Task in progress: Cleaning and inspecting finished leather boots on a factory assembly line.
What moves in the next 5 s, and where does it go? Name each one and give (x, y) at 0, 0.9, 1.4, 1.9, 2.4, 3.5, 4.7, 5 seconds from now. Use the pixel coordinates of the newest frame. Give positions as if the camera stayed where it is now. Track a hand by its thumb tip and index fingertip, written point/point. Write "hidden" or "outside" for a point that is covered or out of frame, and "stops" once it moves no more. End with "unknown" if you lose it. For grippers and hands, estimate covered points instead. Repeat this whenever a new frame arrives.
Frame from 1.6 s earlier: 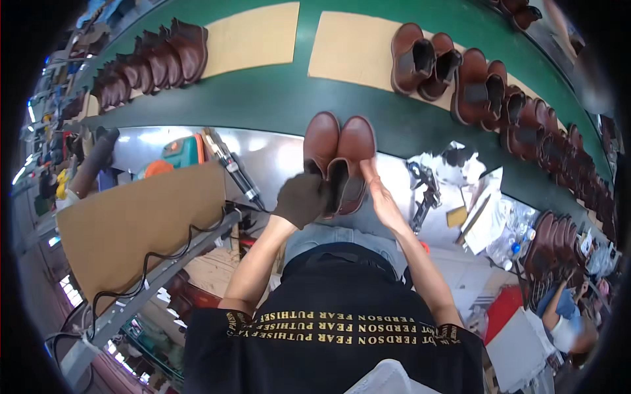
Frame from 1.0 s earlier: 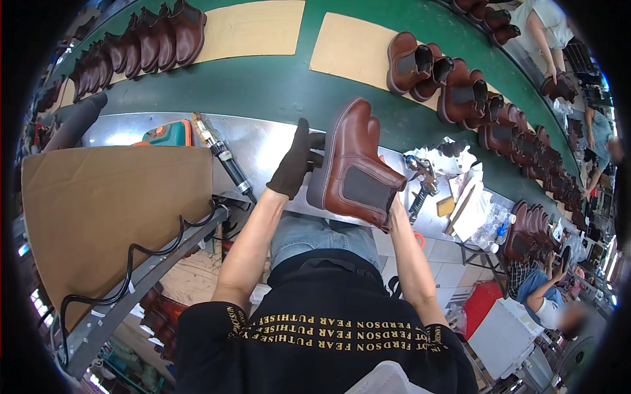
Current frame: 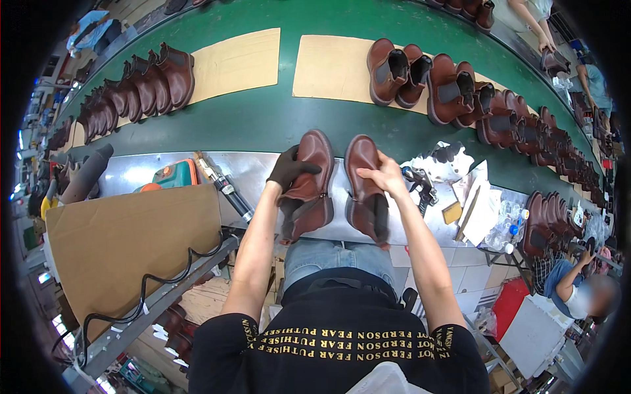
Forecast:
spray gun with cloth-wrapped cup: (424, 183) (424, 183) (424, 186) (436, 189) (452, 207) (402, 192) (442, 209) (438, 184)
right hand: (356, 173)/(371, 154) (375, 198)/(403, 177) (405, 202)/(407, 203) (404, 223)/(411, 217) (417, 236)/(424, 233) (376, 231)/(383, 220) (410, 235)/(414, 246) (409, 207)/(410, 211)

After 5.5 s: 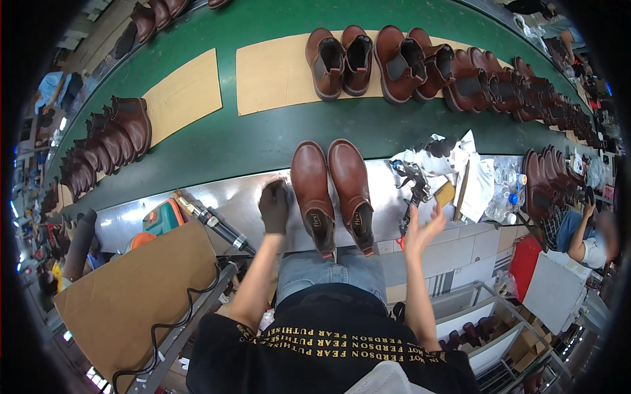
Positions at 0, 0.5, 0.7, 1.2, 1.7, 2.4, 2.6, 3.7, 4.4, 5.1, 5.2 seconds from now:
brown leather ankle boot: (313, 192) (307, 191) (314, 178) (314, 169) (314, 172) (314, 192) (292, 189) (270, 180) (279, 169) (279, 161) (280, 161)
brown leather ankle boot: (351, 190) (345, 191) (353, 169) (350, 154) (349, 154) (345, 184) stops
spray gun with cloth-wrapped cup: (416, 179) (416, 179) (417, 180) (468, 240) (459, 232) (422, 178) (417, 188) stops
brown-tipped touch-up brush: hidden hidden hidden hidden hidden hidden hidden (478, 169) (296, 205) (293, 195) (293, 196)
small stained white pad: hidden hidden hidden hidden hidden hidden hidden (486, 121) (231, 164) stops
left hand: (281, 188)/(281, 182) (311, 212)/(317, 185) (356, 215)/(326, 178) (365, 205)/(327, 159) (377, 209)/(325, 166) (338, 216)/(321, 199) (297, 212)/(294, 197) (236, 193)/(224, 175) (227, 174)/(230, 167) (229, 171)/(231, 168) (230, 170)/(232, 168)
right hand: (409, 209)/(429, 204) (387, 211)/(386, 210) (416, 186)/(417, 189) (439, 255)/(438, 245) (423, 241)/(433, 247) (398, 193)/(404, 196) (425, 199)/(431, 193) (473, 181)/(478, 167) (310, 218)/(299, 204) (309, 208)/(298, 196) (309, 208)/(298, 196)

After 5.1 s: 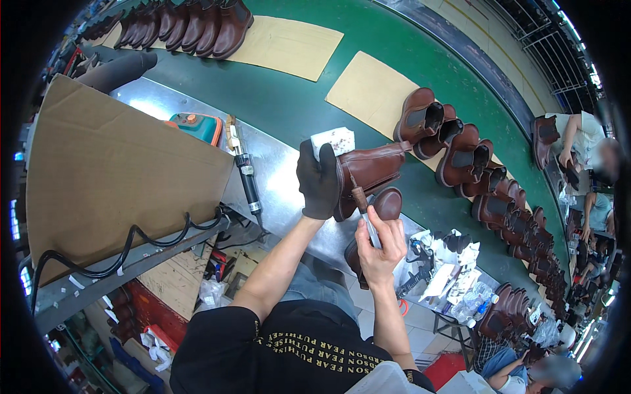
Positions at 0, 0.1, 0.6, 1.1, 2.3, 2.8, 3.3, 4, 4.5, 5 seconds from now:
brown leather ankle boot: (367, 172) (367, 172) (370, 173) (369, 174) (377, 186) (315, 174) (340, 196) (332, 204) (194, 320) (179, 275)
brown leather ankle boot: (380, 219) (380, 219) (380, 219) (380, 219) (380, 219) (380, 219) (375, 231) (389, 237) (231, 310) (167, 261)
brown-tipped touch-up brush: (363, 207) (362, 207) (365, 207) (363, 208) (366, 201) (462, 289) hidden hidden hidden hidden
small stained white pad: (333, 142) (334, 142) (334, 143) (334, 144) (343, 153) hidden hidden hidden hidden hidden
left hand: (325, 146)/(323, 145) (327, 146)/(324, 146) (327, 147)/(325, 145) (327, 148)/(323, 149) (332, 158)/(331, 157) (257, 152)/(279, 156) (266, 197)/(294, 196) (327, 219)/(319, 216) (196, 328)/(197, 328) (164, 268)/(151, 265)
right hand: (365, 224)/(371, 210) (365, 224)/(370, 210) (365, 226)/(372, 211) (365, 227)/(371, 213) (367, 220)/(376, 204) (457, 295)/(464, 294) (375, 251)/(389, 233) (408, 249)/(407, 238) (237, 318)/(236, 315) (179, 296)/(173, 291)

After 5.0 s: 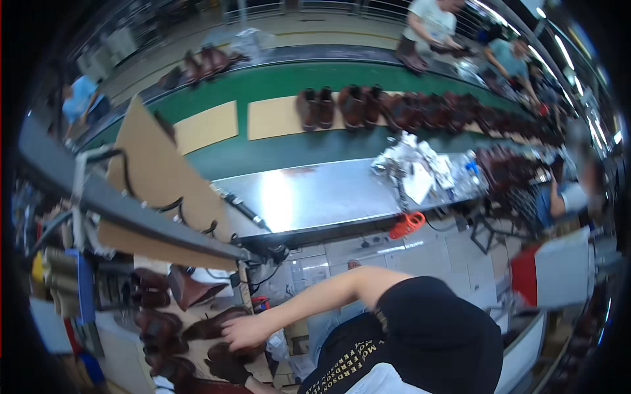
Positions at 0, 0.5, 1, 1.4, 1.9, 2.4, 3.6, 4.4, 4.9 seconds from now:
brown leather ankle boot: (308, 108) (308, 108) (308, 108) (308, 108) (303, 110) (327, 164) (322, 192) (316, 183) (322, 184)
brown leather ankle boot: (324, 107) (324, 107) (324, 107) (324, 107) (323, 110) (350, 165) (349, 188) (355, 172) (358, 168)
left hand: (219, 353)/(206, 359) (385, 245)/(385, 234) (464, 297)/(468, 293) (381, 212)/(379, 190) (314, 120)/(313, 114) (343, 209)/(343, 201) (333, 183)/(298, 172) (321, 174)/(313, 170) (323, 165)/(317, 173)
right hand: (244, 351)/(235, 350) (429, 279)/(428, 277) (430, 344)/(430, 347) (434, 323)/(437, 317) (424, 256)/(427, 248) (368, 173)/(353, 174) (336, 185)/(360, 181) (351, 172)/(357, 163) (353, 170)/(355, 162)

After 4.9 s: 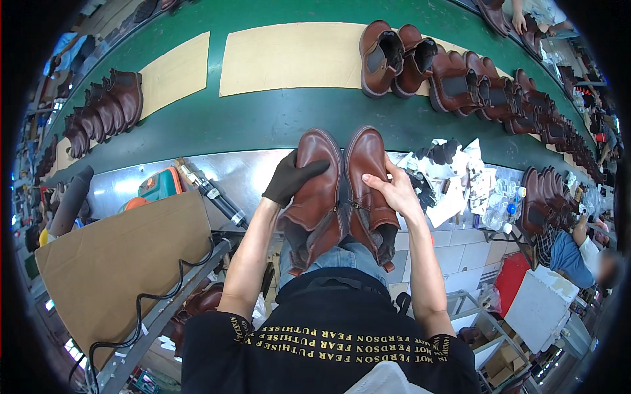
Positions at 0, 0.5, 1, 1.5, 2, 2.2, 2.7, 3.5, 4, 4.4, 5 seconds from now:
brown leather ankle boot: (315, 197) (254, 173) (161, 129) (105, 158) (103, 149) (108, 146) (107, 149) (249, 233) (233, 249) (247, 239) (264, 233)
brown leather ankle boot: (371, 195) (357, 176) (346, 171) stops
long wooden stick tool: hidden hidden hidden hidden hidden hidden (513, 214) (336, 202) (307, 180) (309, 192) (309, 217)
left hand: (324, 164)/(319, 158) (268, 158)/(262, 138) (198, 126)/(203, 115) (129, 118)/(125, 110) (127, 117)/(125, 110) (130, 117)/(129, 110) (124, 121)/(124, 113) (276, 192)/(270, 164) (302, 198)/(285, 164) (295, 200)/(285, 176) (282, 201)/(274, 185)
right hand: (366, 178)/(376, 154) (368, 168)/(379, 156) (463, 207)/(462, 201) (460, 214)/(463, 210) (475, 229)/(479, 221) (502, 252)/(505, 241) (516, 218)/(515, 208) (320, 184)/(307, 182) (301, 181)/(322, 200) (306, 197)/(309, 194) (312, 222)/(306, 208)

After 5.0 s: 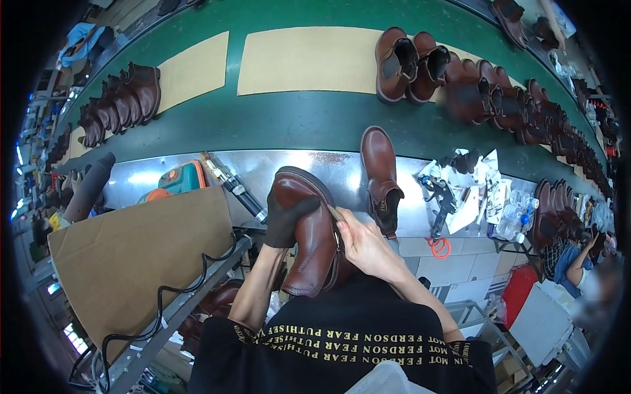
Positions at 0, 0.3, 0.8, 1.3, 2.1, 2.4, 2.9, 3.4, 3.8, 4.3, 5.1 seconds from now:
brown leather ankle boot: (311, 231) (307, 234) (304, 236) (307, 228) (346, 183) (344, 191) (352, 169) (349, 179) (348, 175) (345, 169) (333, 174)
brown leather ankle boot: (381, 177) (381, 177) (381, 177) (381, 177) (380, 183) (383, 186) (389, 174) (386, 176) (383, 172) (377, 134) (369, 151)
spray gun with cloth-wrapped cup: (441, 192) (441, 192) (441, 192) (441, 192) (441, 192) (441, 192) (439, 193) (436, 197) (434, 195) (399, 171) (404, 170)
long wooden stick tool: (338, 219) (330, 207) (337, 230) (432, 229) (477, 199) (477, 199) (477, 199) hidden hidden hidden hidden
left hand: (314, 202)/(306, 185) (313, 204)/(305, 187) (308, 207)/(299, 192) (310, 193)/(292, 173) (352, 160)/(328, 137) (334, 143)/(346, 139) (342, 135)/(352, 128) (347, 136)/(359, 130) (347, 130)/(357, 123) (350, 134)/(359, 125) (330, 136)/(336, 133)
right hand: (342, 224)/(336, 210) (333, 214)/(336, 212) (339, 238)/(343, 237) (434, 210)/(438, 196) (376, 162)/(401, 151) (375, 169)/(404, 149) (432, 211)/(438, 207) (408, 231)/(416, 207) (404, 231)/(413, 206) (373, 212)/(384, 188) (376, 207)/(385, 213)

